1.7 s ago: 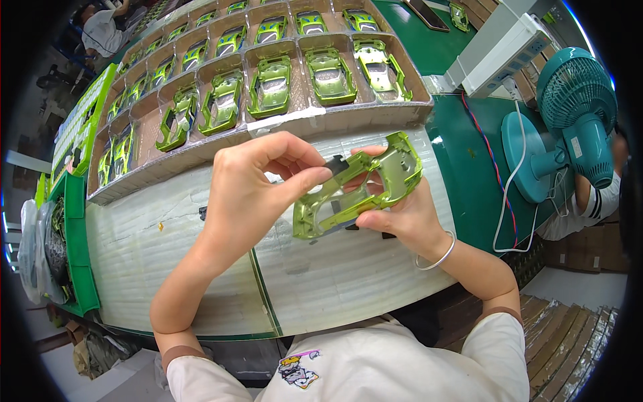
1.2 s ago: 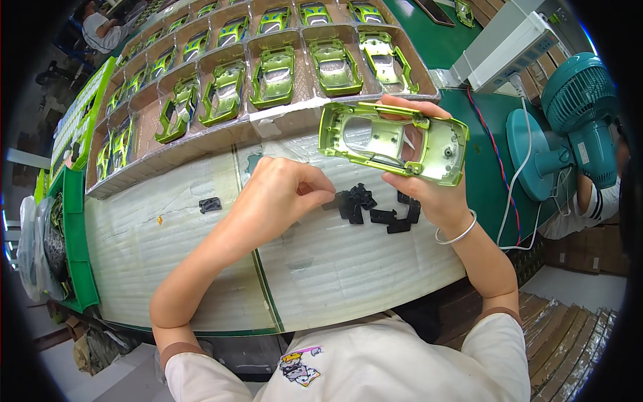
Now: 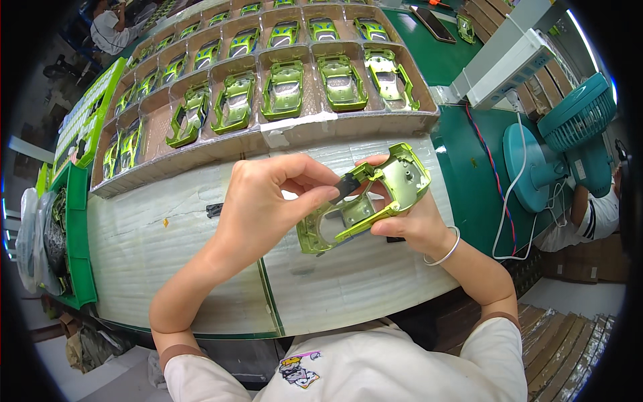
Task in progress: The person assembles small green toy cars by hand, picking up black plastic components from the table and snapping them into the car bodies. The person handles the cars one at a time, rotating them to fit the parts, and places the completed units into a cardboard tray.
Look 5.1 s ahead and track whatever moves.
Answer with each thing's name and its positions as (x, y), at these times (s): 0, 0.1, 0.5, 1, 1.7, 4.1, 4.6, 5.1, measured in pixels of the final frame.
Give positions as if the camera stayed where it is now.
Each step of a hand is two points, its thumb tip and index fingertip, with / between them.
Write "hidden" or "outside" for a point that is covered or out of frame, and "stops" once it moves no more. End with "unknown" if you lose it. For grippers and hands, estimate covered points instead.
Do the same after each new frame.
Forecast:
green toy car body: (364, 199) (364, 201) (379, 207) (380, 199) (386, 206) (411, 229) (414, 236) (413, 221)
small black plastic door panel: (346, 186) (351, 189) (364, 234) (297, 245) (371, 221) (274, 224) stops
left hand: (328, 194)/(330, 183) (331, 196)/(333, 184) (338, 234)/(349, 223) (289, 239)/(296, 230) (341, 237)/(356, 219) (371, 260)/(381, 210) (368, 262)/(384, 207) (380, 261)/(380, 198)
right hand: (364, 231)/(362, 159) (363, 237)/(360, 161) (363, 247)/(378, 181) (376, 232)/(397, 178) (372, 246)/(390, 171) (374, 220)/(400, 204) (396, 232)/(406, 204) (398, 210)/(391, 184)

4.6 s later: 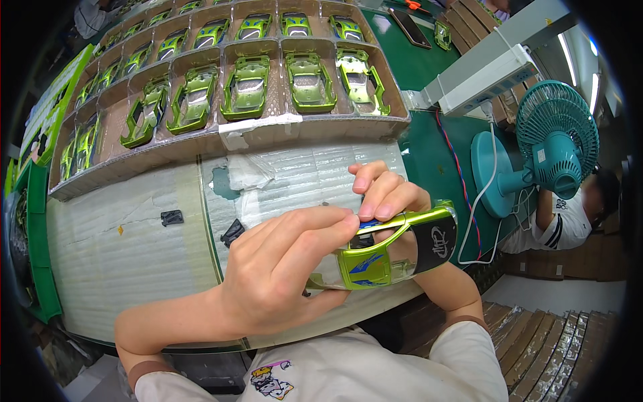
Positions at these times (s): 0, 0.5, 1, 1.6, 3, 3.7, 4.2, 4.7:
green toy car body: (384, 251) (382, 234) (335, 176) (365, 214) (371, 242) (372, 247) (369, 243) (369, 240)
left hand: (333, 275)/(353, 223) (346, 274)/(347, 210) (278, 194)/(344, 187) (343, 270)/(329, 195) (351, 284)/(336, 222) (329, 272)/(337, 227) (340, 275)/(334, 222) (338, 273)/(334, 219)
right hand: (364, 247)/(375, 218) (366, 222)/(359, 195) (384, 186)/(351, 176) (346, 212)/(346, 189) (347, 230)/(353, 212) (344, 242)/(358, 211) (342, 231)/(354, 209) (344, 231)/(351, 202)

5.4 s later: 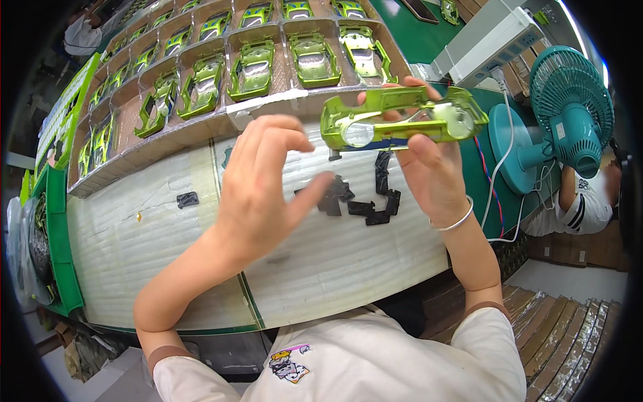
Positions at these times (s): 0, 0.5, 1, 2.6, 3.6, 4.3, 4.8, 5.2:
green toy car body: (402, 119) (392, 163) (362, 180) (433, 91) (400, 158) (402, 148) (403, 150) (407, 140)
small black plastic door panel: hidden (273, 163) (327, 169) hidden hidden (318, 184) stops
small black plastic door panel: (383, 160) hidden hidden (372, 153) (370, 173) (401, 257) (402, 268) (402, 228)
left hand: (319, 180)/(312, 150) (267, 176)/(257, 169) (304, 187)/(297, 177) (369, 163)/(368, 142) (338, 167)/(355, 153) (351, 274)/(366, 288) (354, 269)/(365, 296) (352, 251)/(375, 268)
right hand: (406, 141)/(400, 77) (379, 208)/(410, 134) (342, 234)/(349, 132) (404, 115)/(451, 62) (388, 191)/(410, 143) (393, 187)/(423, 121) (389, 188)/(426, 121) (392, 181)/(432, 106)

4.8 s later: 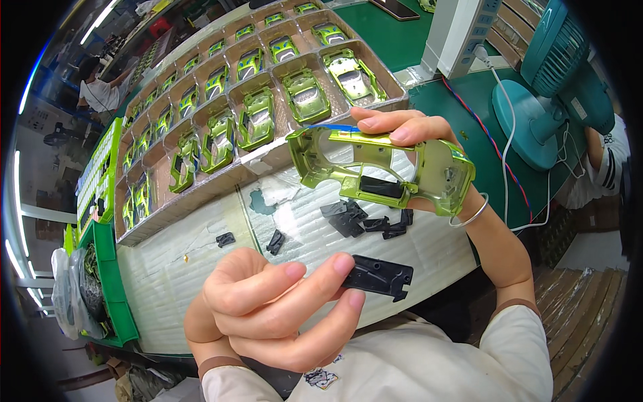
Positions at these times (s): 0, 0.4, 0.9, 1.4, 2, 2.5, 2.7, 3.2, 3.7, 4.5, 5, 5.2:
green toy car body: (380, 169) (384, 159) (382, 141) (381, 144) (375, 185) (374, 162) (374, 160) (365, 177) (350, 190) (367, 198) (365, 218) (367, 214)
small black plastic door panel: (377, 276) (374, 242) (360, 254) (362, 258) (336, 240) (326, 201) (325, 200) (334, 188) (335, 181) (344, 222) (340, 232) (342, 231)
left hand: (337, 280)/(350, 302) (337, 266)/(353, 278) (347, 255)/(350, 249) (347, 259)/(352, 253) (309, 270)/(315, 262) (306, 222)/(310, 217) (304, 222)/(308, 217) (315, 204)/(309, 194) (317, 191)/(311, 184) (316, 217)/(305, 208) (310, 229)/(307, 217) (317, 229)/(310, 217)
right hand: (381, 204)/(390, 139) (383, 197)/(396, 121) (383, 163)/(370, 97) (391, 167)/(370, 95) (408, 227)/(389, 129) (395, 204)/(371, 110) (396, 202)/(371, 108) (359, 227)/(363, 139) (346, 238)/(358, 154) (363, 243)/(374, 157) (371, 258)/(384, 199) (371, 254)/(384, 195)

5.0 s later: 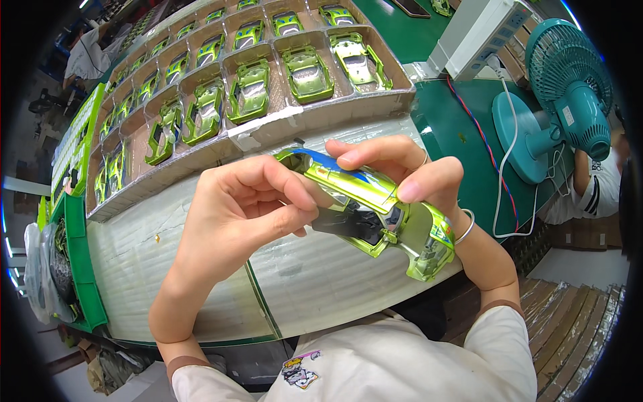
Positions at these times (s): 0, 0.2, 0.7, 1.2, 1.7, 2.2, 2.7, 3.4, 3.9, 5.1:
green toy car body: (372, 209) (373, 205) (370, 201) (365, 202) (377, 186) (378, 186) (374, 145) (380, 128) (380, 128) (385, 111)
small black plastic door panel: (340, 222) (342, 222) (341, 223) (338, 218) (333, 210) (350, 243) (362, 258) (376, 267) stops
left hand: (305, 216)/(303, 202) (313, 216)/(307, 202) (312, 212)/(302, 197) (312, 205)/(307, 191) (300, 234)/(300, 238) (302, 279)/(309, 286) (319, 284)/(325, 298) (357, 283)/(355, 281) (355, 278)/(352, 278) (353, 278)/(354, 277)
right hand: (370, 253)/(401, 190) (370, 249)/(401, 186) (367, 243)/(399, 177) (363, 240)/(385, 203) (379, 228)/(411, 152) (377, 224)/(414, 148) (376, 193)/(394, 100) (400, 153)/(402, 91) (404, 155)/(403, 92) (407, 121)/(402, 82)

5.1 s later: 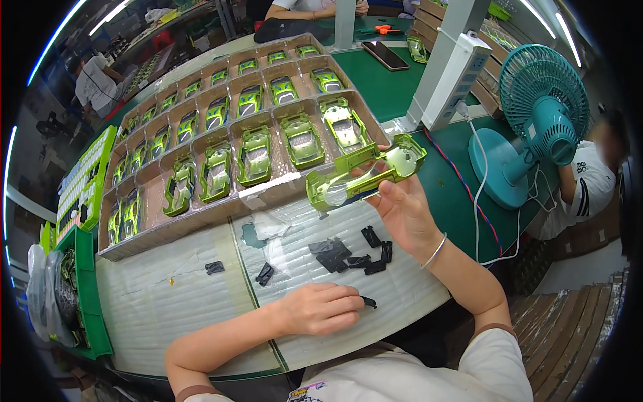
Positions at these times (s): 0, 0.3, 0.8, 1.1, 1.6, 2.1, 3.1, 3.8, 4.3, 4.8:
green toy car body: (365, 174) (362, 175) (360, 184) (367, 193) (363, 189) (367, 187) (377, 175) (382, 174) (378, 177) (369, 180)
small black plastic door panel: (368, 301) (365, 301) (364, 295) (363, 295) (364, 293) (358, 282) (292, 104) (310, 129) (334, 149) (349, 163)
left hand: (348, 315)/(349, 314) (348, 314)/(349, 312) (347, 309)/(348, 303) (345, 310)/(347, 303) (344, 308)/(344, 302) (339, 288)/(340, 282) (273, 106)/(267, 94) (289, 170)/(284, 180) (291, 142)/(287, 145) (336, 169)/(330, 153)
right hand: (382, 182)/(378, 145) (374, 192)/(377, 146) (358, 218)/(378, 156) (354, 227)/(386, 161) (354, 222)/(384, 167) (358, 212)/(382, 156) (385, 191)/(388, 148) (374, 205)/(390, 147) (376, 206)/(391, 147) (386, 181)/(379, 151)

